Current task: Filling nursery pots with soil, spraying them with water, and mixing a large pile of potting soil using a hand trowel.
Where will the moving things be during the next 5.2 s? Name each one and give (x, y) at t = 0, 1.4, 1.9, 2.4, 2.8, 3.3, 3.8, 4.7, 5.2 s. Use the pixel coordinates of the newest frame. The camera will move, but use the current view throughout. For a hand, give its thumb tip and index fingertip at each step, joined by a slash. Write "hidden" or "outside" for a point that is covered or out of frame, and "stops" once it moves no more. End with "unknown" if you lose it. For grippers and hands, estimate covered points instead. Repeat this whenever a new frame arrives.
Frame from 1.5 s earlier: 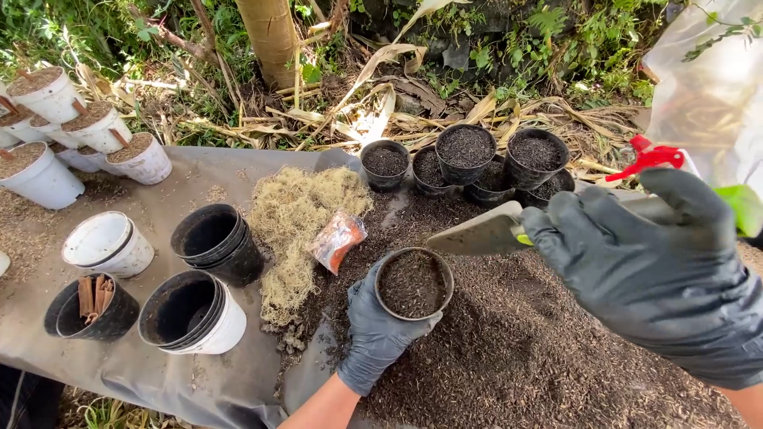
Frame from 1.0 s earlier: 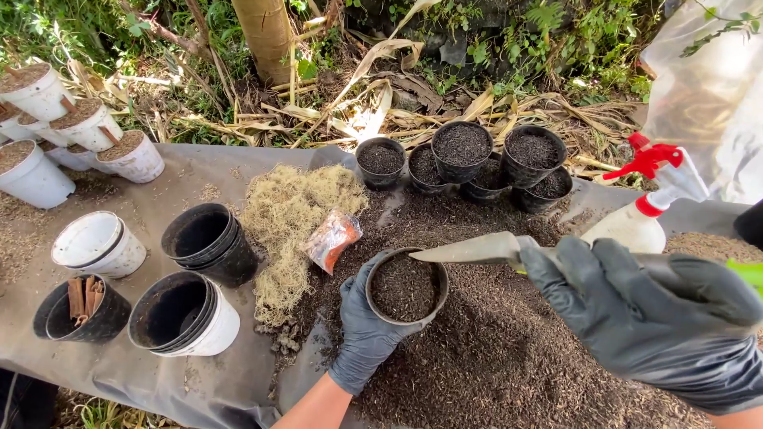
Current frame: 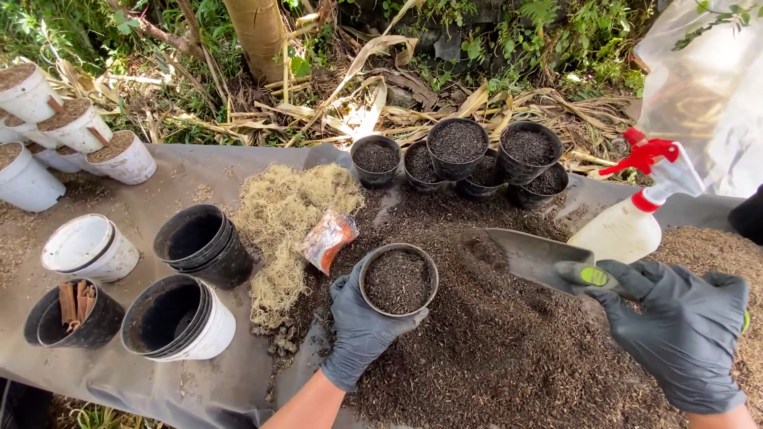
small black pot filled with soil: (398, 281) (408, 292) (411, 291) (418, 295) (417, 298) (420, 294) (418, 296) (413, 292) (398, 283)
hand trowel with grey and green handle: (584, 273) (515, 305) stops
white spray bottle with red trigger: (633, 214) (632, 216) (642, 229) (563, 339) (568, 349) (558, 343) (568, 350) (521, 368) (471, 351)
left hand: (424, 308)/(384, 254) (430, 317)/(394, 261) (435, 318)/(390, 260) (441, 319)/(400, 261) (444, 317)/(408, 261) (442, 322)/(400, 262) (438, 322)/(398, 263) (438, 313)/(396, 259) (426, 311)/(372, 263)
right hand: (603, 279)/(590, 265) (635, 206)/(652, 186) (630, 213)/(629, 184) (478, 303)/(480, 303) (471, 307)/(485, 307) (459, 307)/(469, 297) (481, 308)/(506, 324) (450, 344)/(452, 337) (440, 369)/(448, 358)

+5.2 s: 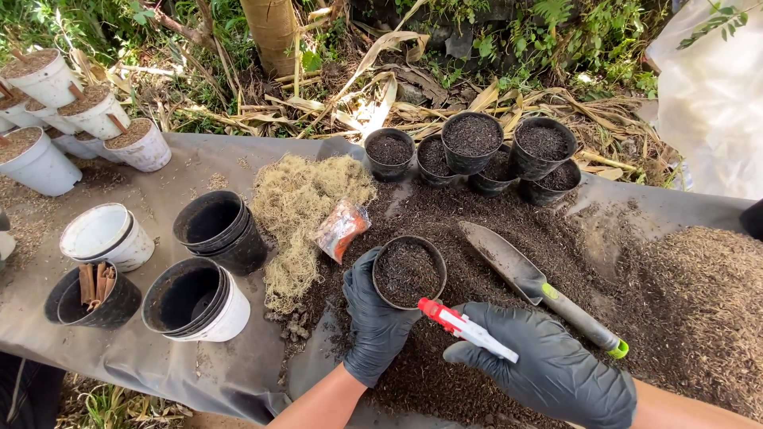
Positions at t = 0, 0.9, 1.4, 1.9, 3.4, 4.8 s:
small black pot filled with soil: (409, 273) (413, 279) (413, 280) (413, 281) (410, 280) (416, 287)
white spray bottle with red trigger: (483, 337) (540, 328) (531, 339) (531, 334) (491, 342) (521, 322)
right hand: (450, 355)/(458, 346) (493, 323)/(491, 309) (486, 349)/(476, 323) (485, 339)/(475, 318) (458, 359)/(472, 356) (470, 322)/(472, 309)

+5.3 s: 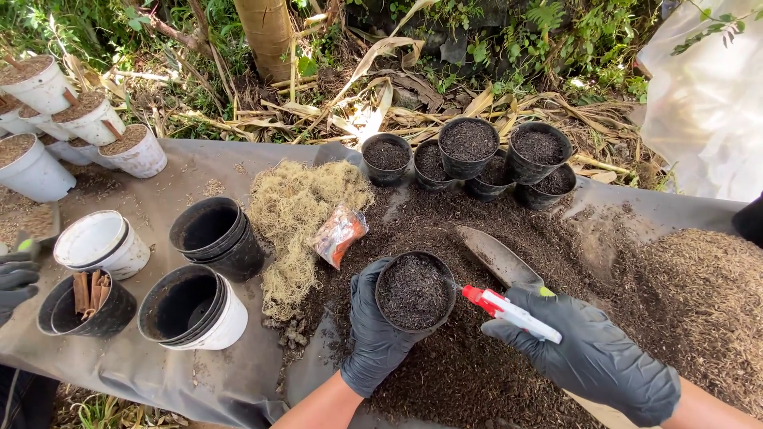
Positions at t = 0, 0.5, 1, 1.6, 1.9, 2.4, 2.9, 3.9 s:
small black pot filled with soil: (415, 292) (414, 292) (419, 291) (414, 288) (407, 288) (405, 281) (410, 283) (387, 266)
white spray bottle with red trigger: (536, 332) (525, 342) (483, 352) (536, 340) (662, 321) (640, 195) (633, 217) (632, 221)
left hand: (442, 316)/(387, 261) (442, 316)/(386, 261) (437, 318)/(395, 264) (442, 313)/(387, 259) (437, 310)/(383, 256) (436, 308)/(379, 255) (439, 309)/(392, 252) (423, 290)/(366, 240)
right hand: (494, 334)/(489, 314) (492, 360)/(488, 335) (446, 367)/(460, 370) (491, 345)/(487, 329) (631, 263)/(618, 251) (661, 153)/(684, 143) (628, 181)/(639, 175) (398, 303)/(353, 237)

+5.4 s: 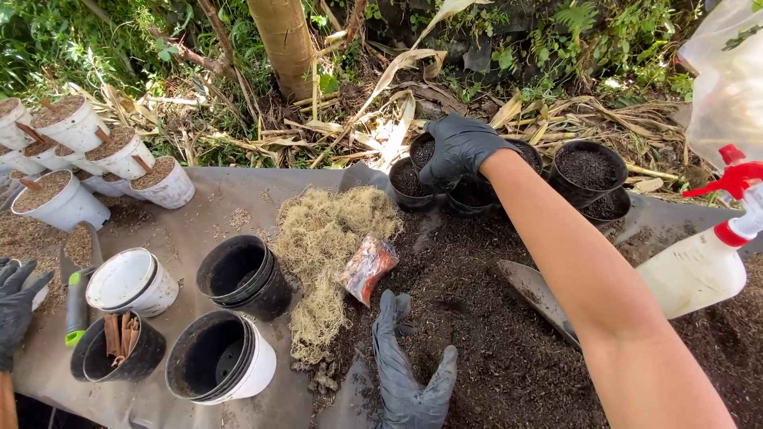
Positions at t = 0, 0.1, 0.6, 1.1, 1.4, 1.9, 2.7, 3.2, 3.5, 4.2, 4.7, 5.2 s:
small black pot filled with soil: (427, 155) (423, 155) (425, 162) (425, 159) (425, 158) (445, 164) stops
hand trowel with grey and green handle: (539, 298) (539, 298) (539, 298) (539, 298) (539, 298) (539, 298) (655, 335) (648, 343) (669, 322) outside outside outside
left hand: (448, 342)/(383, 292) (448, 342)/(383, 293) (448, 343)/(383, 292) (443, 341)/(382, 293) (442, 342)/(382, 292) (441, 341)/(401, 296) outside/(393, 342) (491, 420)/(464, 343) (515, 350)/(488, 247) (462, 274)/(454, 248) (476, 297)/(478, 279) outside/(402, 370)
right hand: (417, 180)/(426, 123) (416, 182)/(427, 129) (425, 189)/(419, 139) (419, 189)/(427, 130) (412, 192)/(429, 129) (482, 198)/(494, 143) (686, 371)/(691, 324) (669, 396)/(665, 336) (682, 363)/(690, 314) outside outside/(624, 395) outside

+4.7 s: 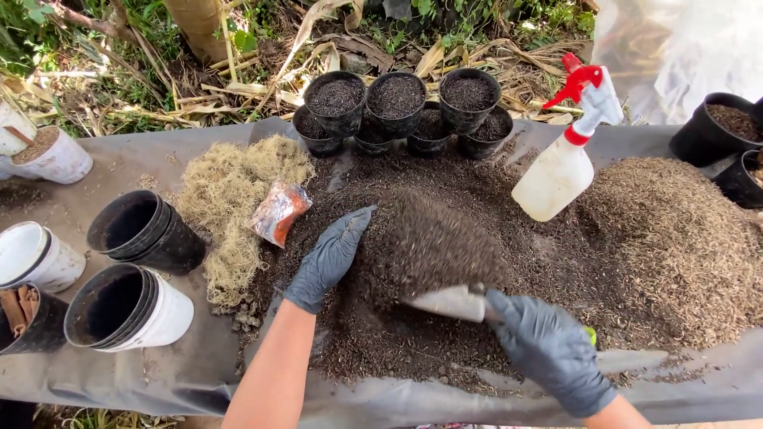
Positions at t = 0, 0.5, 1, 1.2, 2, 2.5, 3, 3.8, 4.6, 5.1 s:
hand trowel with grey and green handle: (483, 307) (591, 358) (532, 288) (522, 230) (479, 184) (495, 207) (531, 194) (506, 188) (477, 242) (517, 263)
left hand: (366, 219)/(375, 207) (369, 371)/(303, 292) (390, 305)/(351, 227) (352, 293)/(285, 255) (350, 202)/(342, 183) (372, 192)/(372, 187) (350, 199)/(349, 182) (373, 167)/(373, 163) (385, 251)/(366, 194) (345, 260)/(348, 219)
right hand: (497, 311)/(491, 281) (613, 373)/(598, 334) (551, 293)/(528, 277) (533, 245)/(528, 231) (497, 208)/(488, 181) (497, 230)/(501, 225) (534, 208)/(558, 219) (504, 208)/(513, 193) (489, 257)/(500, 274) (525, 277)/(517, 250)

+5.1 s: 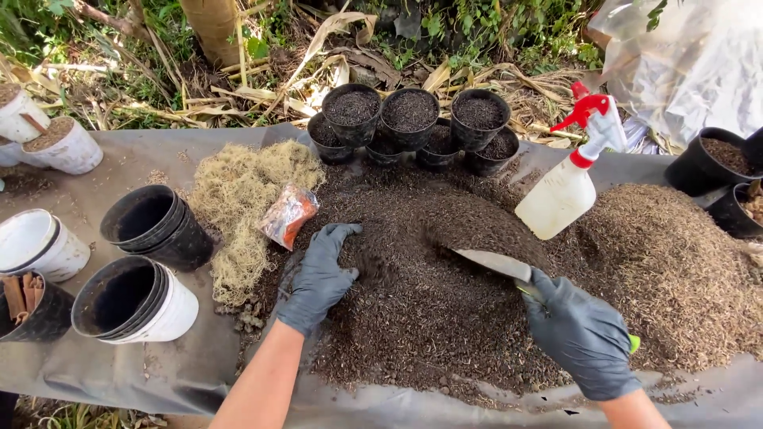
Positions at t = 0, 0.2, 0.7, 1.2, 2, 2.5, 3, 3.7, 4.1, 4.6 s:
hand trowel with grey and green handle: (525, 278) (536, 308) (441, 344) (568, 328) (530, 270) (589, 307) (550, 228) (500, 223) (478, 257) (552, 241)
left hand: (356, 266)/(361, 226) (350, 254)/(357, 212) (324, 232)/(329, 210) (352, 240)/(354, 214) (360, 277)/(341, 235) (381, 322)/(332, 265) (361, 215)/(352, 216) (422, 213)/(410, 185) (375, 253)/(386, 224) (362, 250)/(350, 210)
right hand: (532, 292)/(524, 266) (545, 328)/(543, 317) (460, 355)/(451, 324) (577, 345)/(573, 314) (532, 291)/(531, 266) (581, 316)/(589, 317) (548, 237)/(557, 254) (499, 244)/(507, 223) (503, 265)/(486, 250) (555, 264)/(563, 240)

